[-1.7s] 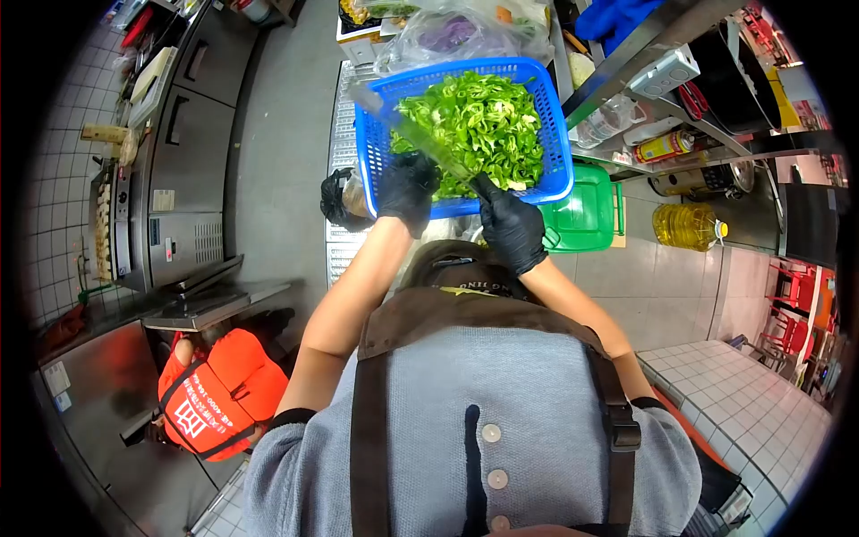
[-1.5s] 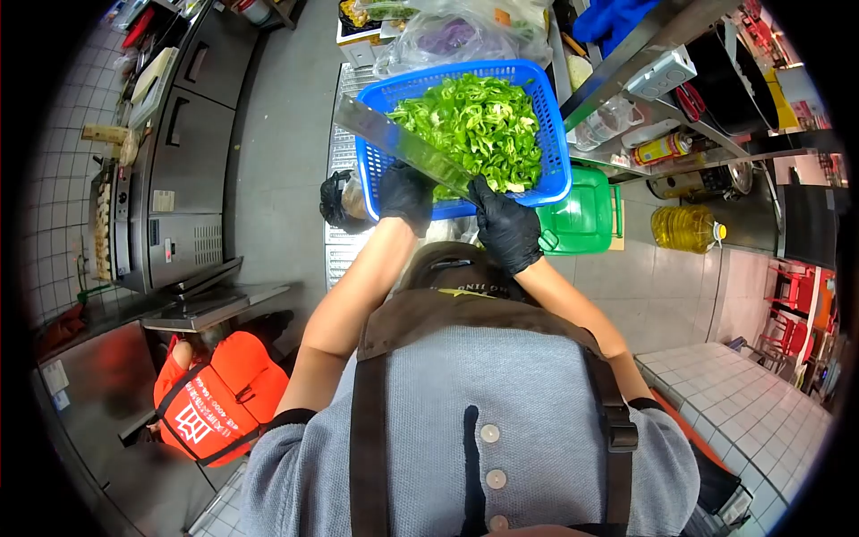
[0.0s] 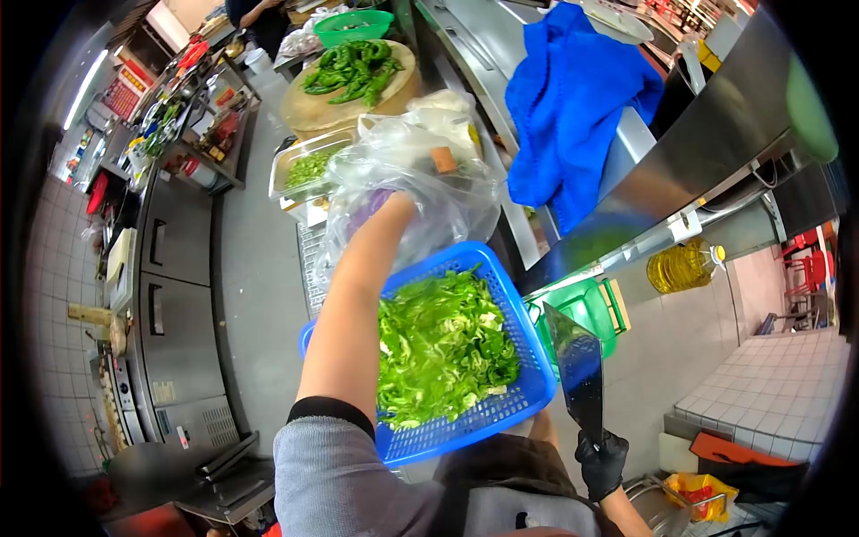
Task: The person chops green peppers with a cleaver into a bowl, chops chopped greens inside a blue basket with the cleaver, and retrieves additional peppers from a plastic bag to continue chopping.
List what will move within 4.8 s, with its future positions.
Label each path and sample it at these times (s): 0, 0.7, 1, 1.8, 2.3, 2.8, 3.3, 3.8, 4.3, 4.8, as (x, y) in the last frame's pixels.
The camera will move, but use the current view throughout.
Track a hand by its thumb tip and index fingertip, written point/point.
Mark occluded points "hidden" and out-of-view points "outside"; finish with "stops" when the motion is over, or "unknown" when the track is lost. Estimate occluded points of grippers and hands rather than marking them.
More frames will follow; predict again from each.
steel cleaver: (578, 369) (590, 361) (575, 349) (453, 311) (471, 320) (577, 429) (559, 430) (485, 400) (499, 379) (510, 393)
green pepper: hidden hidden hidden hidden (373, 249) (492, 491) (473, 465) (446, 455) (422, 408) (432, 425)
clear plastic bag of vegetables: (409, 188) (406, 189) (381, 198) (391, 189) (436, 287) stops
left hand: (450, 175)/(453, 163) (443, 176)/(440, 162) (412, 175)/(411, 162) (433, 156)/(428, 139) (344, 239)/(361, 226) (491, 502)/(494, 465) (452, 461)/(446, 436) (431, 437)/(437, 416) (427, 415)/(411, 397) (453, 429)/(426, 411)
right hand: (582, 437)/(582, 432) (581, 434)/(576, 433) (572, 428)/(567, 436) (480, 384)/(490, 391) (496, 400)/(497, 403) (579, 507)/(574, 508) (582, 486)/(578, 488) (529, 467)/(534, 476) (541, 452)/(541, 451) (551, 465)/(549, 455)

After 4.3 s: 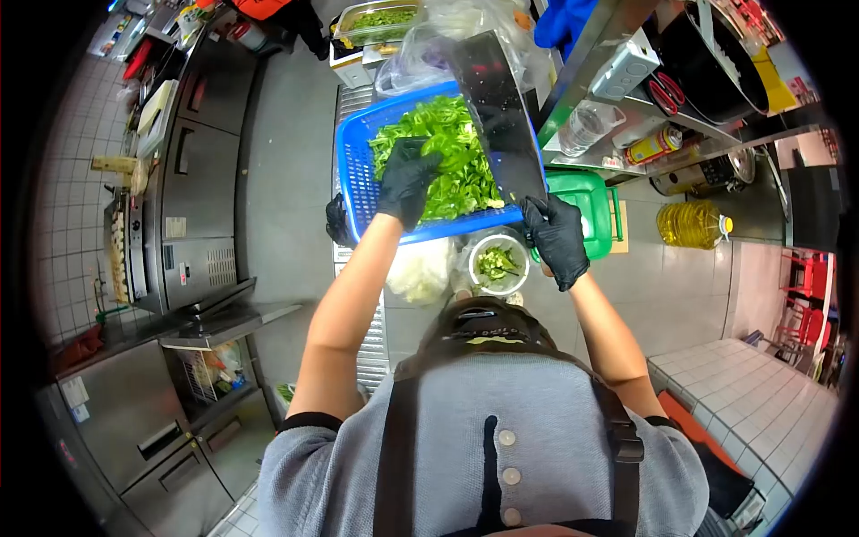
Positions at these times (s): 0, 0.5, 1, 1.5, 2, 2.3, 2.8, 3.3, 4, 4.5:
steel cleaver: (501, 121) (507, 131) (434, 173) (423, 165) (439, 158) (454, 161) (446, 152) (470, 141) (453, 140) (469, 122)
green pepper: (435, 150) (440, 159) (440, 164) (439, 169) (438, 173) (435, 177) (425, 163) (417, 145) (435, 157) (425, 158)
left hand: (437, 156)/(429, 140) (455, 169)/(439, 143) (426, 172)/(434, 163) (422, 180)/(412, 164) (432, 174)/(421, 158) (424, 182)/(422, 165) (432, 175)/(416, 150) (434, 163)/(411, 134) (445, 165)/(429, 146) (437, 166)/(418, 150)
right hand: (525, 202)/(525, 209) (531, 221)/(531, 216) (517, 233)/(515, 207) (506, 233)/(504, 207) (508, 228)/(502, 206) (512, 225)/(508, 212) (495, 226)/(493, 212) (515, 218)/(514, 209) (500, 225)/(502, 221) (506, 201)/(506, 206)

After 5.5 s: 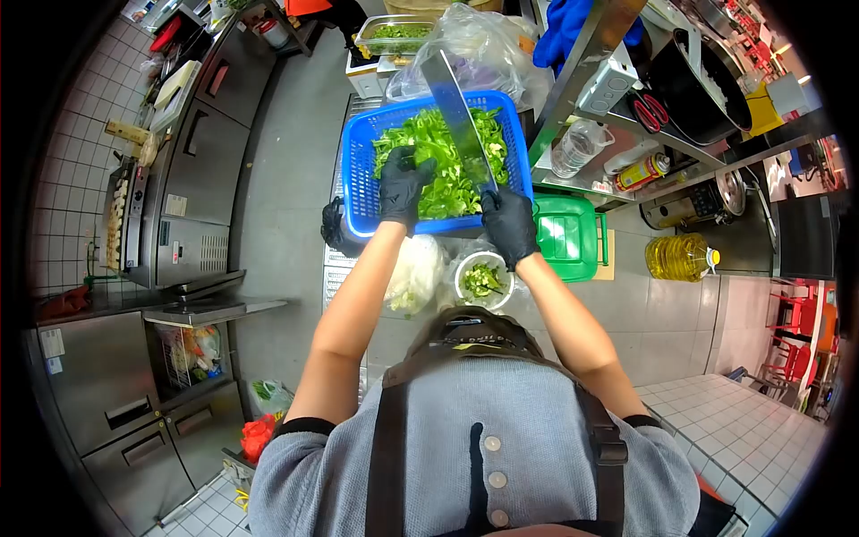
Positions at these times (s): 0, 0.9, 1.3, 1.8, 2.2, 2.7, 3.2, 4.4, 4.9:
steel cleaver: (460, 121) (471, 180) (457, 154) (452, 141) (430, 140) (427, 142) (436, 137) (441, 108) (520, 188)
green pepper: (424, 154) (424, 148) (434, 153) (445, 163) hidden hidden hidden (456, 173) (521, 264)
left hand: (434, 162)/(420, 151) (425, 159)/(410, 141) (434, 163)/(425, 145) (441, 160)/(437, 156) (448, 164)/(441, 162) (446, 165)/(442, 162) (443, 161)/(439, 160) (456, 184)/(462, 164) (406, 182)/(399, 167)
right hand: (486, 195)/(487, 198) (504, 250)/(504, 246) (485, 219)/(490, 225) (493, 212)/(493, 202) (492, 215)/(488, 205) (485, 206)/(485, 198) (480, 200)/(478, 193) (471, 180)/(474, 161) (521, 269)/(530, 250)

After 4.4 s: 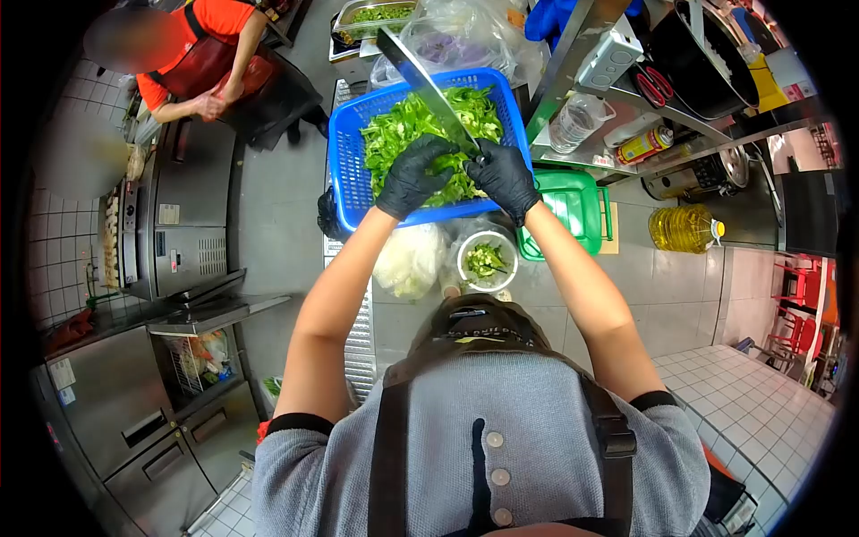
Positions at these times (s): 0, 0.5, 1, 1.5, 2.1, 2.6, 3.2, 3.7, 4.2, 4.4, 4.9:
steel cleaver: (428, 91) (520, 172) (477, 185) (443, 131) (447, 103) (507, 140) (513, 144) (458, 113) (460, 144) (479, 138) (504, 171)
blue basket of chopped peppers: (428, 148) (428, 148) (428, 148) (428, 148) (428, 148) (428, 148) (428, 148) (423, 149) (415, 156) (419, 170) (434, 208)
green pepper: (450, 161) (525, 252) hidden hidden hidden hidden hidden hidden hidden hidden hidden
left hand: (450, 173)/(456, 151) (397, 173)/(388, 158) (426, 205)/(416, 186) (414, 157)/(411, 144) (417, 121)/(426, 105) (430, 37)/(430, 36) (397, 35)/(394, 10) (351, 188)/(334, 177) (349, 207)/(332, 199) (393, 242)/(369, 232) (436, 334)/(408, 320)
right hand: (466, 167)/(468, 147) (525, 258)/(533, 237) (521, 274)/(524, 255) (481, 220)/(478, 221) (466, 171)/(469, 176) (511, 213)/(506, 203) (519, 219)/(518, 210) (506, 163)/(507, 154) (516, 194)/(515, 186) (529, 194)/(530, 192) (558, 208)/(547, 199)

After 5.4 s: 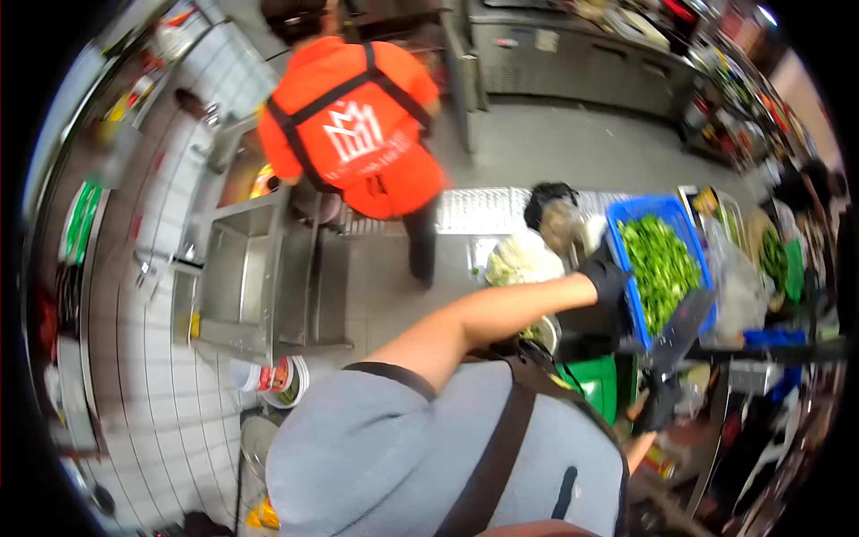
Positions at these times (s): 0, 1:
steel cleaver: (679, 332) (684, 349)
left hand: (618, 284)/(631, 262) (644, 312)/(646, 298)

